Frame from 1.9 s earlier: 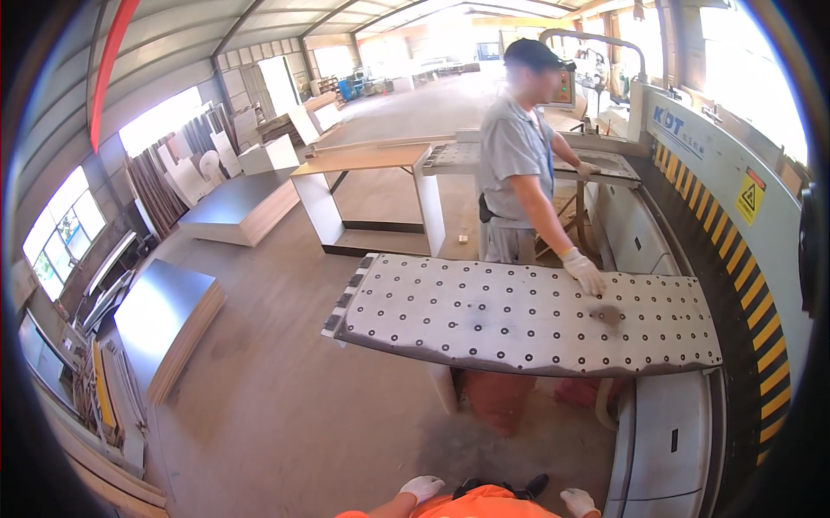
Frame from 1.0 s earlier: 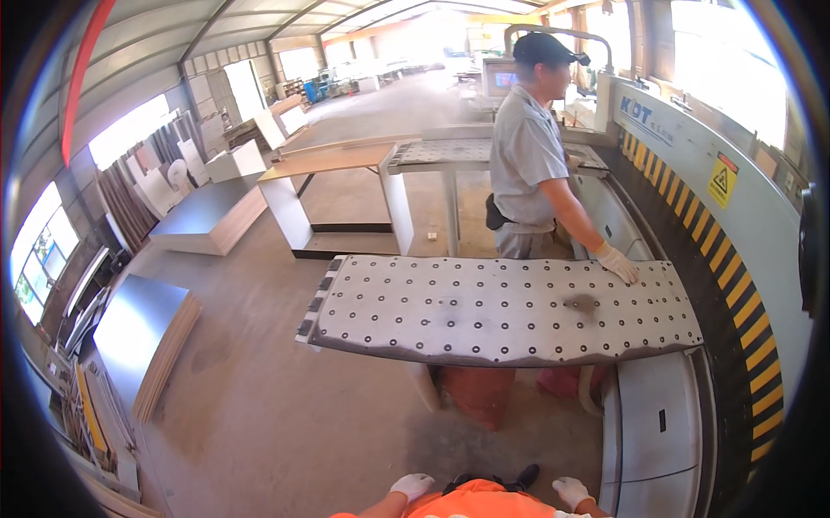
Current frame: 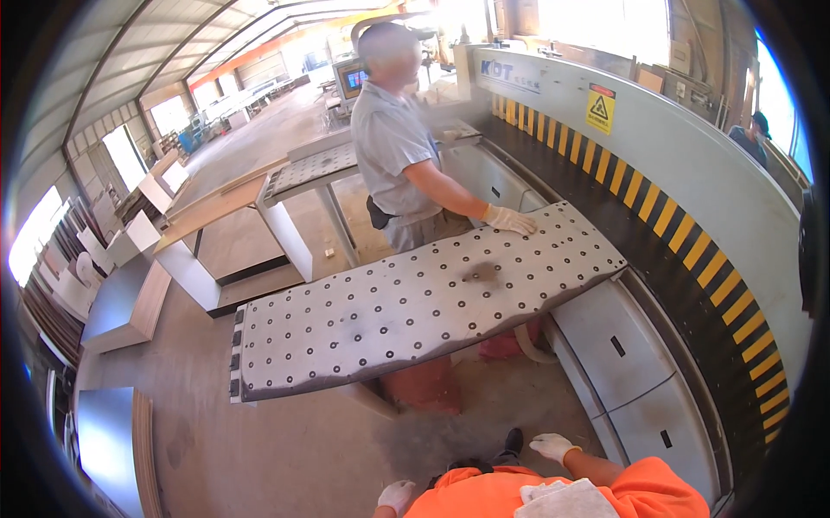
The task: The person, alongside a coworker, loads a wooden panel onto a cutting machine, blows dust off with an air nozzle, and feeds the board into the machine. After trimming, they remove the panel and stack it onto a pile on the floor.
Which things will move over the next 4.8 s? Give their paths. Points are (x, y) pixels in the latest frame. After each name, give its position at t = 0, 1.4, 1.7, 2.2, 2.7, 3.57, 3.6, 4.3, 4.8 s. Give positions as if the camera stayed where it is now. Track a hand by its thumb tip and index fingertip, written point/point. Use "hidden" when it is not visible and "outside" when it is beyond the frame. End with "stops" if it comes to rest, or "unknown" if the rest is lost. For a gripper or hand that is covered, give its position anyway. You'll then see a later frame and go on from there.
left hand: (415, 485)/(416, 484) (461, 479)/(455, 473) (499, 459)/(493, 458) (494, 434)/(487, 436) (491, 427)/(483, 431) (505, 435)/(495, 436) (505, 435)/(494, 436) (513, 435)/(505, 436) (507, 443)/(500, 444)
right hand: (531, 448)/(531, 444) (572, 434)/(570, 435) (593, 425)/(590, 429) (603, 422)/(600, 426) (596, 400)/(592, 402) (669, 337)/(666, 331) (673, 335)/(671, 329) (608, 398)/(602, 393) (598, 442)/(593, 440)

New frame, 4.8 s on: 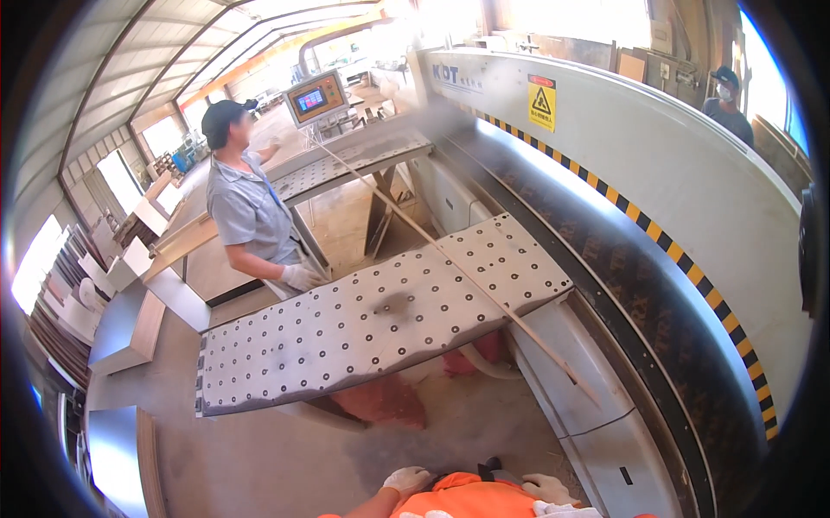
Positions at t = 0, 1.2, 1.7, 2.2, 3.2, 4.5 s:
large dark TRX plywood panel: (622, 265) (538, 365) (429, 440) (341, 454) (293, 421) (335, 330)
left hand: (429, 474)/(428, 472) outside/(348, 509) (311, 484)/(321, 483) outside outside (320, 490)/(308, 472)
right hand: (525, 485)/(527, 479) outside outside outside outside (509, 442)/(518, 424)

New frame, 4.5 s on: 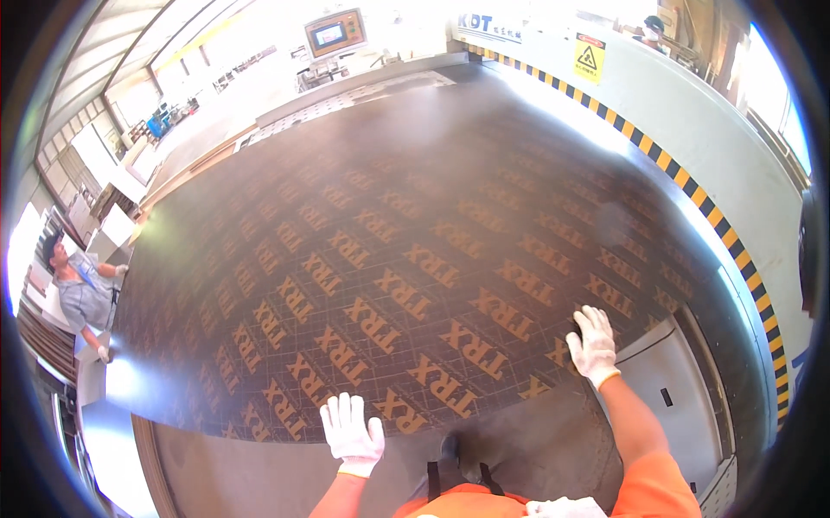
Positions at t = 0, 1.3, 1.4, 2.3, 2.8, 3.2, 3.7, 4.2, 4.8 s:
large dark TRX plywood panel: (376, 233) (360, 233) (385, 220) (509, 180) (517, 181) (533, 169) (529, 173) (433, 202) (516, 166)
left hand: (372, 421)/(356, 399) (449, 341)/(425, 322) (448, 342)/(425, 325) (487, 336)/(460, 304) (494, 335)/(470, 303) (495, 334)/(474, 303) (499, 339)/(484, 302) (515, 329)/(491, 298) (576, 288)/(558, 261)
right hand: (573, 336)/(580, 316) (584, 240)/(585, 228) (584, 241)/(584, 228) (580, 234)/(582, 224) (583, 234)/(584, 223) (582, 235)/(583, 226) (606, 229)/(606, 222) (610, 230)/(609, 219) (712, 100)/(719, 96)

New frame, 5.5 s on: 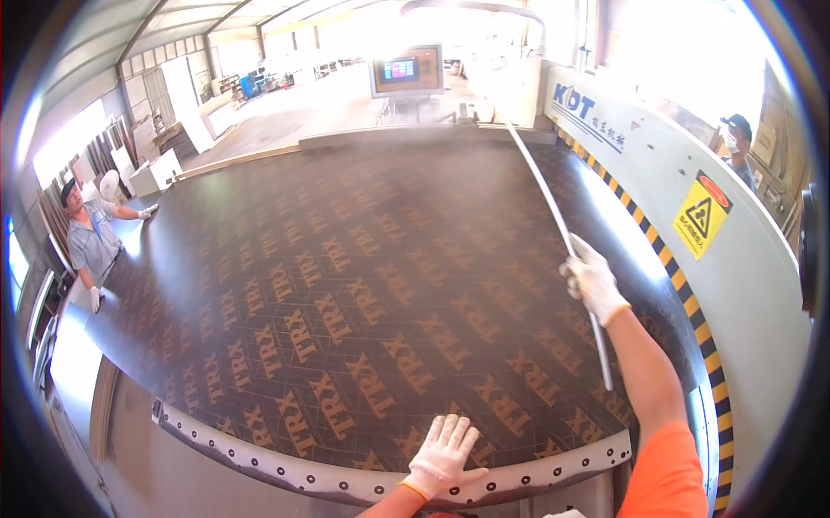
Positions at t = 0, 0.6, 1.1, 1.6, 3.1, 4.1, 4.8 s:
large dark TRX plywood panel: (389, 265) (370, 244) (386, 240) (384, 242) (389, 235) (248, 346) (248, 346)
long thin white stick: (565, 240) (474, 182) (477, 184) (476, 182) (495, 180) hidden hidden
left hand: (485, 467)/(473, 430) (487, 471)/(474, 430) (487, 472)/(474, 431) (485, 473)/(472, 431) (482, 474)/(472, 433) (477, 466)/(466, 431) (478, 483)/(469, 463)
right hand: (570, 264)/(568, 236) (477, 193)/(473, 177) (480, 196)/(478, 180) (479, 195)/(476, 180) (497, 185)/(496, 176) (777, 229)/(773, 227) (683, 282)/(687, 262)

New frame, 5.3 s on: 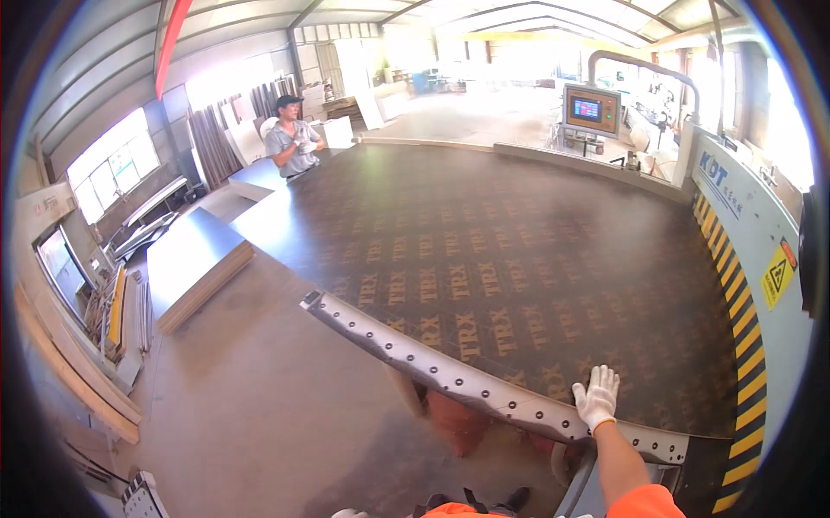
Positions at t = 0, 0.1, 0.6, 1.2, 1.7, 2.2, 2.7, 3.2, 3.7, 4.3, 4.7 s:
left hand: (368, 514)/(360, 517) outside (398, 497)/(396, 491) outside (385, 496)/(384, 493) (372, 509)/(375, 510) (379, 504)/(382, 504) (380, 510)/(385, 509) (379, 513)/(385, 512) (401, 414)/(399, 404) (473, 347)/(465, 325)

